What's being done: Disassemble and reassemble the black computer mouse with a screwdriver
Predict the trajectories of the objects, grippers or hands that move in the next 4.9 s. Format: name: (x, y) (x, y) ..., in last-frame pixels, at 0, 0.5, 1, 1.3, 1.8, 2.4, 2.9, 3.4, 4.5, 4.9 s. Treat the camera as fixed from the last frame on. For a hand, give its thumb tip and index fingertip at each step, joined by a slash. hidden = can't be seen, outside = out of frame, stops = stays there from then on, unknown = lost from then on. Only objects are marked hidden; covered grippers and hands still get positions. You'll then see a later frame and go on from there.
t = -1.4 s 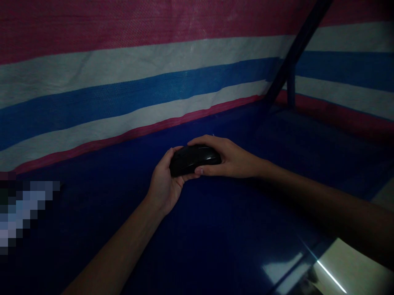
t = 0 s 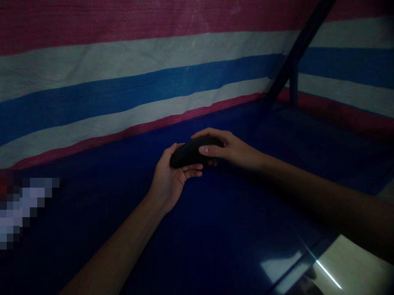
black computer mouse (base): (196, 156) (196, 156) (196, 156) (196, 156) (196, 156) (197, 155) (201, 149) (199, 155) (198, 175) (193, 170)
left hand: (178, 145)/(190, 144) (179, 146)/(190, 144) (180, 146)/(189, 145) (179, 146)/(189, 145) (180, 146)/(189, 145) (177, 142)/(189, 144) (183, 139)/(194, 141) (201, 147)/(199, 143) (203, 150)/(204, 155) (191, 144)/(194, 149)
right hand: (196, 151)/(192, 143) (198, 152)/(192, 143) (197, 151)/(192, 143) (197, 152)/(192, 142) (197, 151)/(192, 143) (197, 149)/(192, 140) (204, 125)/(204, 143) (202, 133)/(199, 143) (216, 143)/(209, 144) (215, 141)/(210, 144)

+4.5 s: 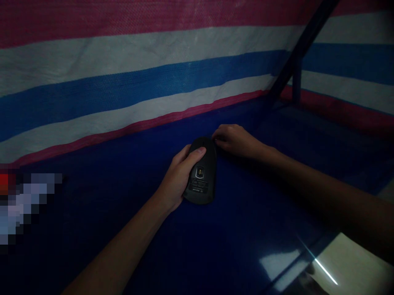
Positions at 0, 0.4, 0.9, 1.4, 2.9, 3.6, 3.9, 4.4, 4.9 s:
black computer mouse (base): (201, 171) (195, 167) (189, 166) (194, 172) (210, 178) (210, 178) (210, 178) (209, 181) (210, 186)
left hand: (206, 147)/(206, 152) (193, 141)/(197, 146) (180, 137)/(188, 146) (196, 142)/(197, 150) (204, 151)/(203, 145) (200, 147)/(204, 146) (200, 147)/(203, 146) (201, 148)/(206, 147) (207, 151)/(210, 151)
right hand: (218, 141)/(211, 142) (217, 139)/(212, 141) (216, 142)/(210, 142) (210, 147)/(206, 153) (204, 151)/(204, 149) (202, 152)/(204, 150) (203, 151)/(203, 150) (202, 150)/(204, 150) (208, 151)/(207, 145)

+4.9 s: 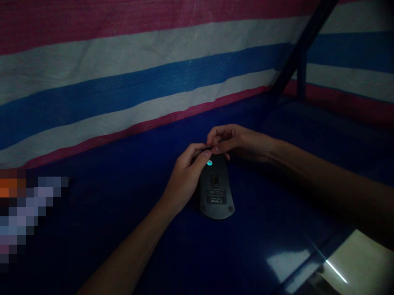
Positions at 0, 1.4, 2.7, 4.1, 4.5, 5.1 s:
black computer mouse (base): (215, 185) (209, 184) (207, 191) (210, 190) stops
screwdriver with clear purple handle: hidden hidden (195, 118) (210, 112) (209, 115) (212, 115)
left hand: (211, 151)/(214, 150) (205, 150)/(210, 149) (211, 150)/(211, 153) (209, 150)/(209, 158) stops

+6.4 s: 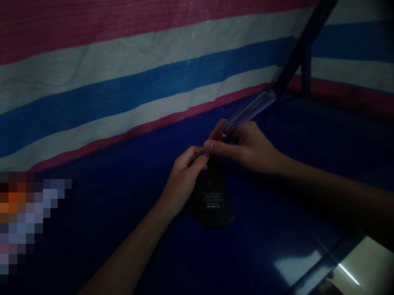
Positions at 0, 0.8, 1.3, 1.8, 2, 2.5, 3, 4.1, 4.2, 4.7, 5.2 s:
black computer mouse (base): (212, 191) (211, 191) (212, 191) (211, 189) (203, 183) (199, 176) (212, 132) (218, 149) (218, 149) (214, 156) (209, 160)
black mouse top shell: hidden hidden hidden hidden hidden (199, 171) (212, 126) (218, 143) (219, 144) (214, 150) (208, 153)
screwdriver with clear purple handle: (241, 117) (246, 114) (226, 157) (221, 173) stops
left hand: (210, 153)/(212, 158) (208, 151)/(212, 157) (205, 148)/(212, 155) (202, 148)/(208, 155) (194, 145)/(198, 150) (189, 143)/(196, 150) (206, 162)/(213, 163) (215, 162)/(219, 154) (220, 164)/(221, 155) (231, 169)/(224, 156) (228, 165)/(220, 150)
right hand: (204, 146)/(210, 147) (208, 136)/(213, 138) (215, 149)/(210, 152) (218, 150)/(200, 149) (220, 160)/(194, 151) (208, 192)/(192, 166) (211, 137)/(207, 134) (214, 116)/(202, 133) (214, 115)/(203, 132) (210, 129)/(195, 141) (210, 131)/(187, 140)

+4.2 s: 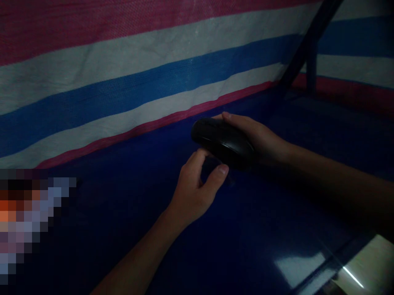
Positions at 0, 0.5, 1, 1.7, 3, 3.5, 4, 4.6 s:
black computer mouse (base): (222, 147) (218, 154) (213, 158) (204, 145) (205, 147) (206, 147) (206, 149) (204, 149)
black mouse top shell: (223, 142) (218, 148) (212, 151) (204, 137) (206, 138) (208, 136) (210, 123) (231, 126)
left hand: (224, 162)/(225, 153) (235, 167)/(228, 155) (233, 164)/(223, 149) (199, 141)/(191, 131) (201, 142)/(190, 133) (202, 142)/(192, 133) (200, 142)/(193, 138) (198, 143)/(193, 143)
right hand: (218, 113)/(206, 130) (215, 127)/(198, 139) (214, 129)/(191, 138) (210, 153)/(201, 116) (209, 149)/(204, 126) (210, 145)/(205, 128) (214, 133)/(210, 112) (228, 132)/(230, 118)

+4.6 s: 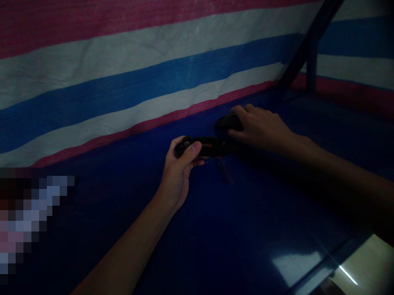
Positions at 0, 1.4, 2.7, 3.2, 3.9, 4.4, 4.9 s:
black computer mouse (base): (204, 147) (209, 149) (222, 160) stops
black mouse top shell: (231, 125) (232, 133) (232, 133) hidden hidden hidden hidden
small green circuit board: (206, 145) (233, 111) (234, 115) (216, 144) (207, 143) (206, 147) (210, 141)
left hand: (198, 141)/(193, 141) (200, 142)/(192, 145) (211, 165)/(209, 161) (214, 160)/(209, 138) (200, 145)/(195, 153) (210, 154)/(208, 144) (216, 157)/(200, 128)
right hand: (228, 131)/(230, 117) (232, 105)/(235, 102) (225, 115)/(231, 114) (216, 132)/(218, 131) (212, 140)/(212, 141) (212, 135)/(209, 141) (214, 130)/(221, 140)

